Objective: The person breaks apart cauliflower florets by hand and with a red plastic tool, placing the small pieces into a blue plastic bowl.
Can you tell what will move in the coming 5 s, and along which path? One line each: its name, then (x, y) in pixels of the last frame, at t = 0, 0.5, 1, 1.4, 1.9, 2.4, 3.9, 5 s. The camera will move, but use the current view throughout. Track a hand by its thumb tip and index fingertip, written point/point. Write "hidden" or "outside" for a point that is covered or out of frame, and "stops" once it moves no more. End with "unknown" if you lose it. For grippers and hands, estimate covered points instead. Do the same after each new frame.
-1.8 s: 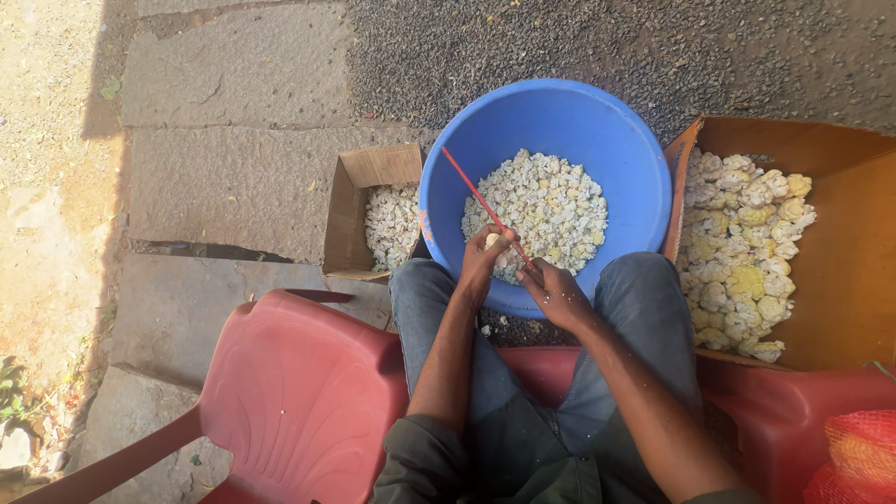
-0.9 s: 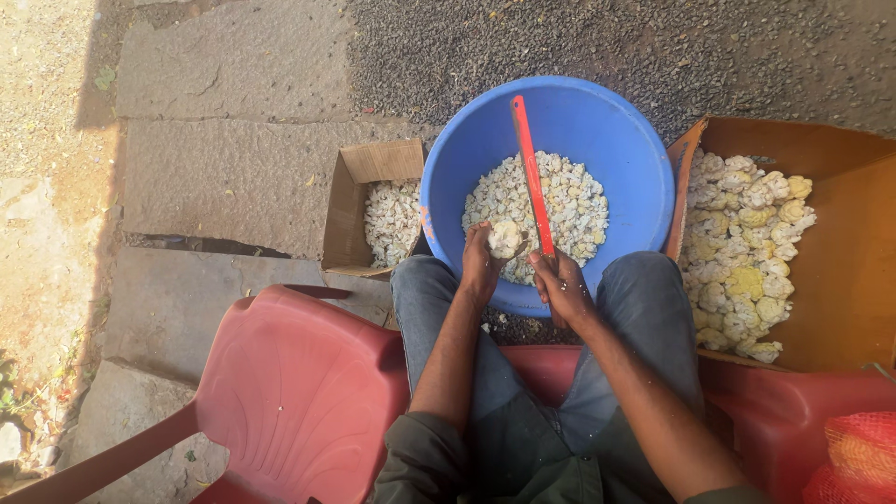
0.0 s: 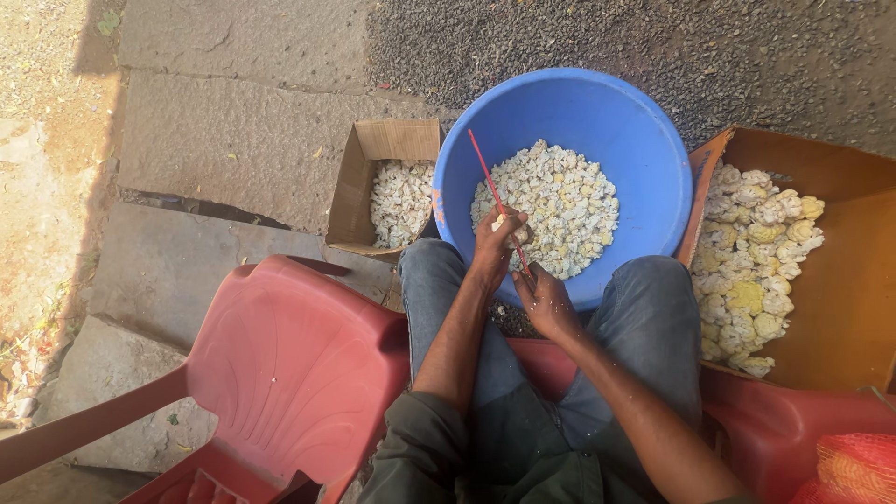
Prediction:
long red knife: (504, 217) (501, 206) (537, 198) (504, 161) (564, 156) (572, 174) (559, 182) (543, 189)
cauliflower floret: (505, 225) (508, 232) (519, 216) (500, 208) (523, 205) (530, 222) (538, 229) (512, 220)
left hand: (523, 218)/(517, 215) (516, 223)/(516, 211) (506, 223)/(517, 191) (462, 199)/(496, 186) (521, 211)/(517, 190) (536, 232)/(525, 210) (540, 226)/(537, 215) (506, 217)/(517, 202)
right hand: (514, 275)/(523, 277) (508, 279)/(510, 275) (520, 269)/(525, 257) (480, 235)/(494, 218) (543, 225)/(557, 196) (541, 240)/(562, 237) (535, 245)/(544, 228) (541, 238)/(547, 242)

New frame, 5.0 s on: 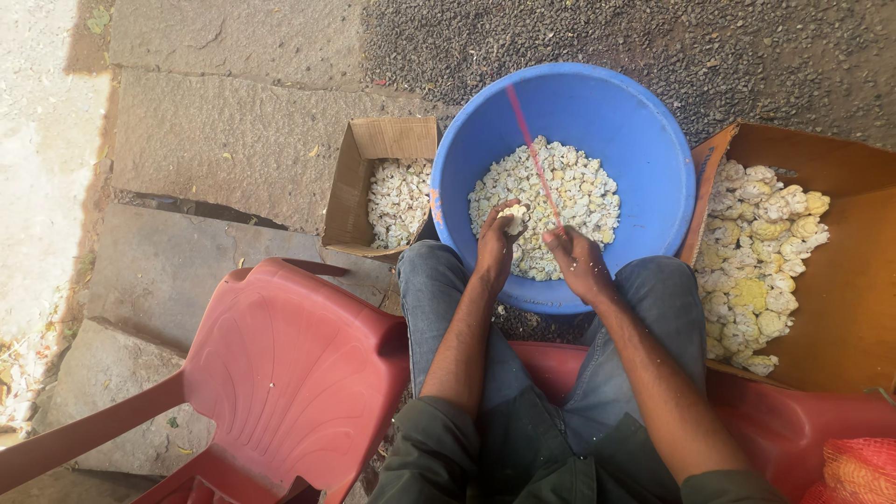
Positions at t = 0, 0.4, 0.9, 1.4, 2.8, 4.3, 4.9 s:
long red knife: (545, 188) (497, 196) (542, 198) (522, 210) (503, 204) (817, 273) (557, 199)
cauliflower floret: hidden hidden hidden hidden hidden (757, 261) (543, 220)
left hand: (507, 215)/(519, 200) (522, 209)/(522, 210) (514, 208)/(517, 199) (500, 205)/(518, 195) (518, 211)/(510, 202) (781, 250)/(767, 241) (527, 197)/(550, 196)
right hand: (544, 238)/(549, 241) (523, 254)/(538, 262) (536, 240)/(541, 256) (525, 255)/(532, 267) (515, 258)/(527, 267) (763, 275)/(737, 270) (559, 266)/(566, 282)

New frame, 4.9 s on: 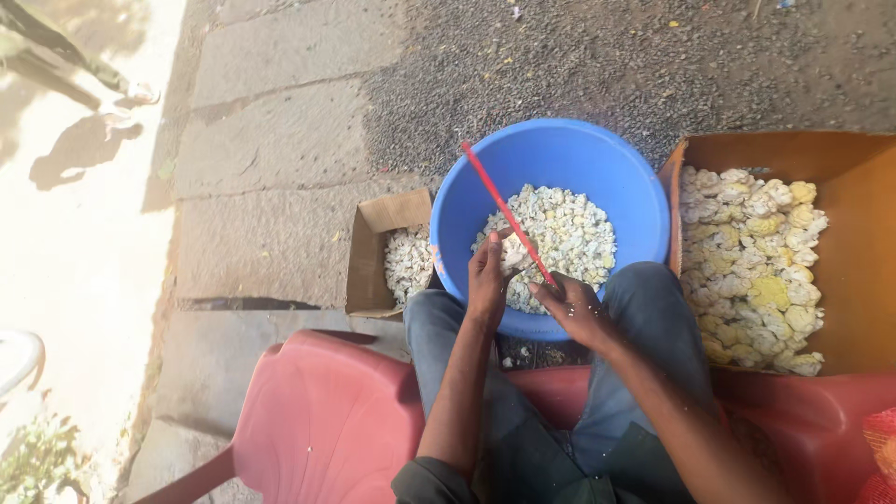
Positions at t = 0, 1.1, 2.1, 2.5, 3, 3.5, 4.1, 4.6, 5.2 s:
long red knife: (519, 234) (544, 217) (496, 251) (550, 217) (516, 234) (485, 254) (480, 245) (499, 256) (489, 259)
cauliflower floret: (512, 253) (521, 274) (510, 275) (530, 276) (504, 263) (494, 270) (503, 273) (507, 266) (506, 253)
left hand: (492, 237)/(515, 233) (520, 264)/(514, 260) (509, 256)/(514, 251) (527, 268)/(533, 256) (483, 249)/(503, 248) (498, 251)/(502, 257) (494, 255)/(498, 245) (453, 243)/(505, 230) (441, 252)/(495, 231)
right hand: (533, 289)/(545, 303) (535, 279)/(538, 263) (519, 292)/(529, 297) (544, 251)/(540, 268) (522, 270)/(527, 286) (509, 295)/(522, 302) (510, 302)/(521, 308) (515, 304)/(530, 317) (509, 301)/(512, 301)

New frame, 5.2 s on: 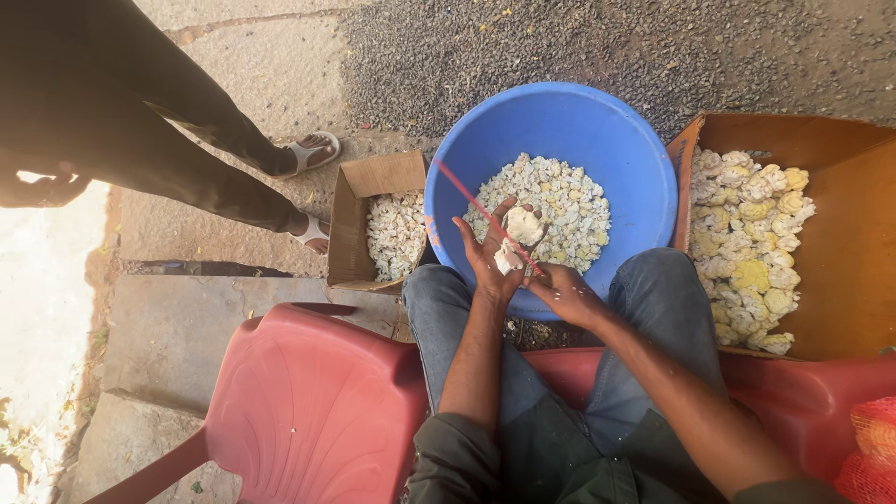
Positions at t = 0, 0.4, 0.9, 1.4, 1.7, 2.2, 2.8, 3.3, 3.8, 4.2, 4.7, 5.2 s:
long red knife: (503, 232) (520, 207) (589, 176) (590, 164) (590, 161) (584, 149) (522, 180) (506, 196) (548, 176) (558, 169) (510, 196) (493, 201)
cauliflower floret: (524, 227) (521, 225) (542, 224) (553, 214) (552, 211) (547, 201) (511, 233) (515, 231) (516, 228) (511, 229) (508, 225) (501, 229)
white cauliflower stem piece: (507, 259) (525, 293) hidden hidden hidden (392, 176) hidden hidden hidden hidden hidden hidden
left hand: (452, 222)/(511, 201) (474, 213)/(509, 197) (538, 224)/(536, 200) (528, 253)/(524, 249) (531, 274)/(528, 264) (422, 176)/(394, 193) (520, 242)/(507, 217) (514, 233)/(507, 221) (512, 233)/(501, 222) (515, 230)/(509, 226) (507, 224)/(504, 215) (513, 225)/(510, 220)
right hand: (523, 280)/(524, 279) (521, 264)/(521, 259) (555, 237)/(562, 217) (558, 211)/(563, 203) (557, 207)/(561, 204) (551, 199)/(557, 189) (528, 233)/(541, 229) (526, 235)/(535, 220) (526, 240)/(543, 228) (528, 231)/(537, 216) (520, 235)/(533, 243) (517, 241)/(528, 245)

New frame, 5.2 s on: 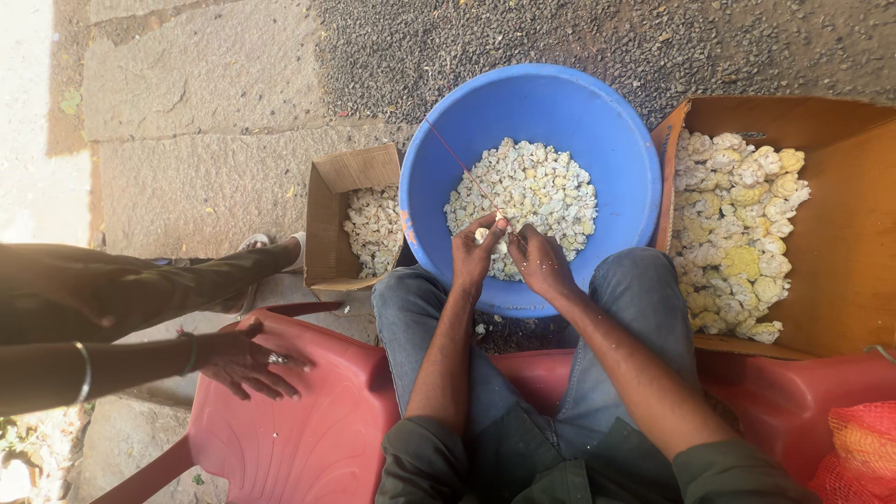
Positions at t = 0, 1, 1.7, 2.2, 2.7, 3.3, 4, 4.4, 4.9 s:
long red knife: (483, 196) (515, 182) (515, 182) (479, 201) (522, 194) (485, 207) (482, 209) (482, 211) (518, 200)
left hand: (504, 222)/(502, 215) (514, 230)/(509, 209) (492, 219)/(489, 209) (506, 222)/(501, 212) (494, 218)/(499, 208) (507, 223)/(504, 212) (500, 217)/(503, 214) (503, 221)/(507, 217) (486, 222)/(493, 201)
right hand: (510, 238)/(522, 241) (514, 235)/(522, 224) (519, 226)/(530, 236) (510, 248)/(520, 252) (514, 235)/(516, 240) (507, 252)/(511, 246) (503, 257)/(507, 257) (500, 258)/(507, 267) (510, 244)/(514, 243)

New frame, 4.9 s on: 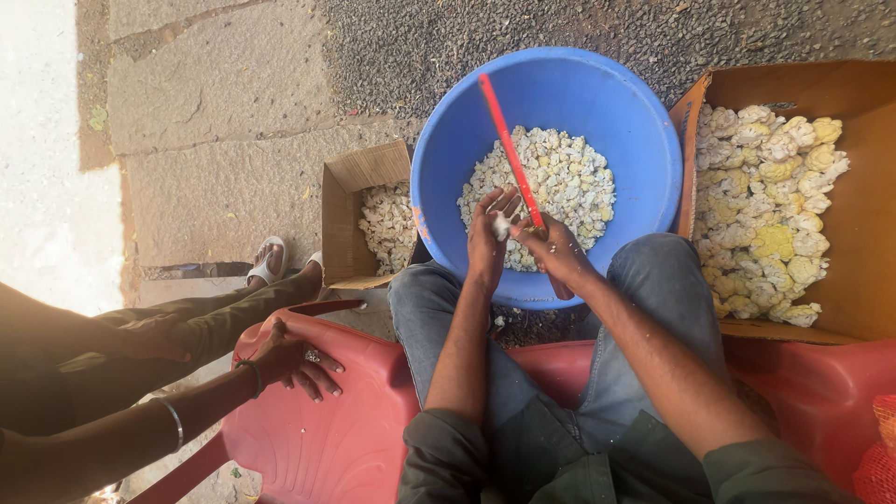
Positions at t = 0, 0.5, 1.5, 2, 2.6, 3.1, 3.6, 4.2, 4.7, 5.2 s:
long red knife: (525, 189) (509, 200) (790, 150) (767, 222) (822, 173) (734, 145) (617, 133) (542, 143) (533, 143) (506, 166)
cauliflower floret: hidden hidden hidden hidden (750, 207) (698, 153) (624, 149) (579, 151) (525, 199) (515, 203)
left hand: (493, 213)/(501, 191) (492, 213)/(498, 191) (735, 162)/(724, 145) (747, 219)/(731, 223) (749, 183)/(725, 181) (681, 140)/(678, 140) (645, 133)/(632, 138) (587, 147)/(572, 121) (512, 201)/(517, 187) (516, 196)/(515, 190)
right hand: (519, 234)/(523, 233) (516, 241)/(520, 244) (736, 190)/(731, 208) (747, 245)/(758, 249) (753, 217)/(760, 206) (713, 207)/(698, 228) (630, 217)/(632, 218) (561, 221)/(568, 238) (525, 215)/(531, 191) (520, 222)/(533, 215)

